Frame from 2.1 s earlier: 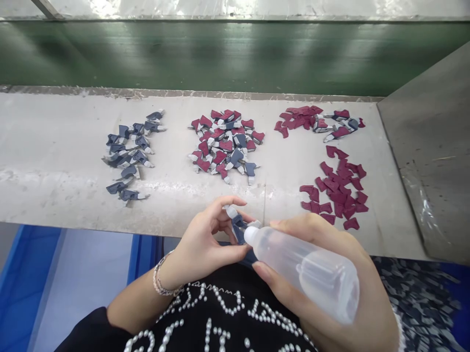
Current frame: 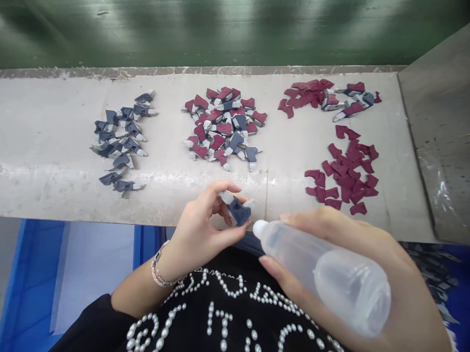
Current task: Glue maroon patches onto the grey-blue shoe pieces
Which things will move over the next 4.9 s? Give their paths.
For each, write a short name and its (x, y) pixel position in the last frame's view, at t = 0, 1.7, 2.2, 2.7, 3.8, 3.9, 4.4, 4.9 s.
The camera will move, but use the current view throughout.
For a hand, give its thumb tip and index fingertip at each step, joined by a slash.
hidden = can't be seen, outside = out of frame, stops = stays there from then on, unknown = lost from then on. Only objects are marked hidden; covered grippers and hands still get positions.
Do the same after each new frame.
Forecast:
clear plastic glue bottle: (325, 272) hidden (344, 297) (378, 230) (250, 173) stops
grey-blue shoe piece: (238, 208) (241, 222) (241, 221) (235, 218) (233, 203) (236, 206) (238, 209) (236, 204)
maroon patch: hidden hidden hidden hidden (311, 170) (298, 171) (293, 173) (281, 186)
left hand: (248, 226)/(240, 193) (254, 243)/(245, 212) (253, 241)/(244, 211) (253, 244)/(237, 206) (239, 210)/(231, 199) (242, 214)/(234, 202) (245, 217)/(237, 207) (245, 212)/(233, 202)

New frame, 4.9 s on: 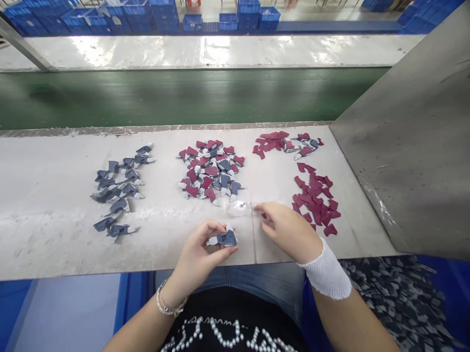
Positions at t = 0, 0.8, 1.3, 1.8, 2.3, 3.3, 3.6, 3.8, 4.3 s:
grey-blue shoe piece: (226, 238) (231, 234) (239, 244) (239, 262) (236, 257) (239, 275) (237, 281) (237, 287) (238, 290)
maroon patch: (264, 216) (279, 243) (280, 250) (248, 274) (241, 261) (239, 284) (239, 290) (240, 295) (241, 298)
left hand: (235, 245)/(224, 236) (239, 241)/(227, 232) (249, 252)/(236, 240) (243, 270)/(234, 264) (243, 263)/(238, 255) (247, 290)/(244, 280) (245, 298)/(240, 287) (245, 306)/(238, 292) (244, 309)/(242, 297)
right hand: (266, 220)/(256, 212) (271, 222)/(275, 218) (278, 249)/(280, 258) (250, 270)/(258, 270) (242, 258)/(255, 260) (243, 273)/(254, 280) (246, 277)/(246, 281) (253, 287)/(242, 284) (252, 287)/(244, 289)

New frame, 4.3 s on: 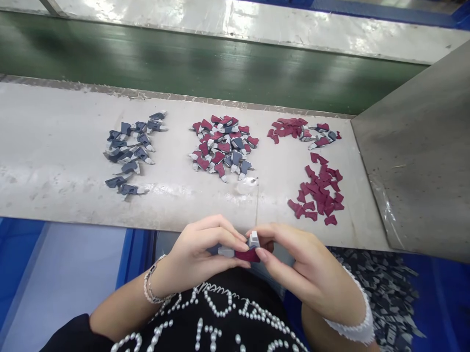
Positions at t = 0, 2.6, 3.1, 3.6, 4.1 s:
clear plastic glue bottle: (248, 185) (248, 185) (265, 192) (284, 200) (307, 210)
grey-blue shoe piece: (144, 141) hidden hidden (166, 155) (206, 185)

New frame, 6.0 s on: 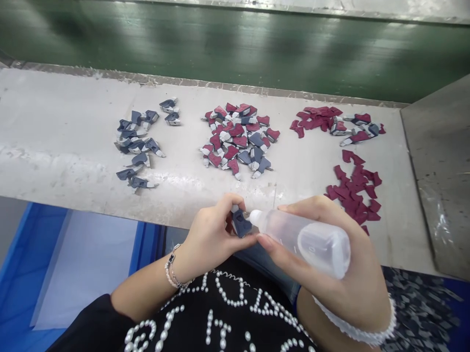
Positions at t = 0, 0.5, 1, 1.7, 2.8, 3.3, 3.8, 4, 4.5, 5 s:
clear plastic glue bottle: (303, 240) (295, 245) (302, 250) (307, 266) (311, 269) (321, 268) (317, 216) (315, 203) (279, 191) (276, 189)
grey-blue shoe piece: (240, 222) (237, 219) (239, 221) (241, 220) (238, 216) (240, 219) (236, 209) (234, 213) (231, 213) (248, 214)
left hand: (252, 234)/(243, 215) (248, 230)/(242, 212) (247, 231)/(244, 216) (245, 227)/(242, 212) (243, 221)/(240, 208) (251, 229)/(242, 211) (253, 229)/(235, 200) (250, 229)/(234, 202) (250, 236)/(232, 209) (252, 223)/(246, 210)
right hand: (261, 237)/(282, 233) (257, 239)/(275, 236) (261, 245)/(281, 241) (257, 264)/(274, 251) (261, 258)/(278, 251) (270, 252)/(285, 251) unknown

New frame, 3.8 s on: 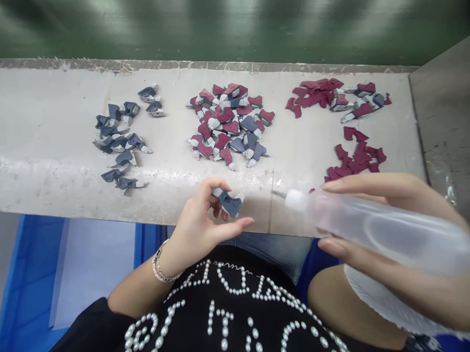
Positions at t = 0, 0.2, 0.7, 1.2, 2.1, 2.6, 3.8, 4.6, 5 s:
clear plastic glue bottle: (317, 206) (316, 191) (277, 179) (271, 178) stops
grey-blue shoe piece: (230, 203) (227, 208) (225, 208) (244, 207) (250, 212) (251, 211) (259, 208) (262, 226) (263, 228)
maroon patch: hidden hidden hidden hidden (298, 127) (290, 139) (267, 210) (270, 233) (270, 237)
left hand: (250, 222)/(229, 193) (245, 223)/(226, 197) (247, 230)/(226, 204) (248, 215)/(241, 203) (257, 226)/(246, 210) (257, 222)/(248, 208) (267, 222)/(259, 209) (271, 249)/(264, 233) (271, 246)/(268, 236)

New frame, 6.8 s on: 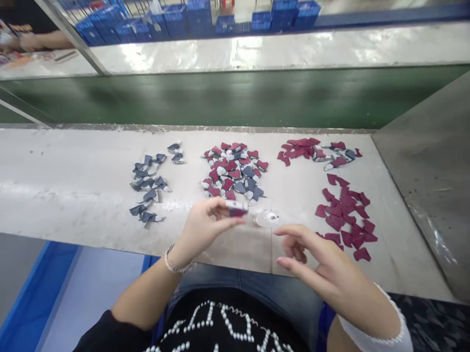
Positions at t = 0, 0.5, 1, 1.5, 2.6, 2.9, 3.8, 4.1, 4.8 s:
clear plastic glue bottle: (267, 218) (263, 220) (294, 237) (329, 280) (303, 284) (305, 285) (311, 295) (316, 292) (326, 314)
grey-blue shoe piece: (161, 183) (185, 194) (216, 208) (244, 242) (249, 253) (251, 253) stops
left hand: (248, 220)/(241, 214) (160, 194)/(172, 183) (219, 208)/(213, 199) (258, 264)/(247, 227) (262, 274)/(251, 239) (263, 274)/(253, 241) (260, 271)/(254, 237) (265, 273)/(258, 240) (257, 271)/(257, 237)
right hand: (278, 255)/(271, 238) (261, 222)/(255, 211) (291, 249)/(282, 225) (313, 297)/(294, 252) (265, 272)/(273, 263) (267, 274)/(274, 263) (268, 282)/(281, 268) (271, 283)/(288, 271) (273, 297)/(297, 293)

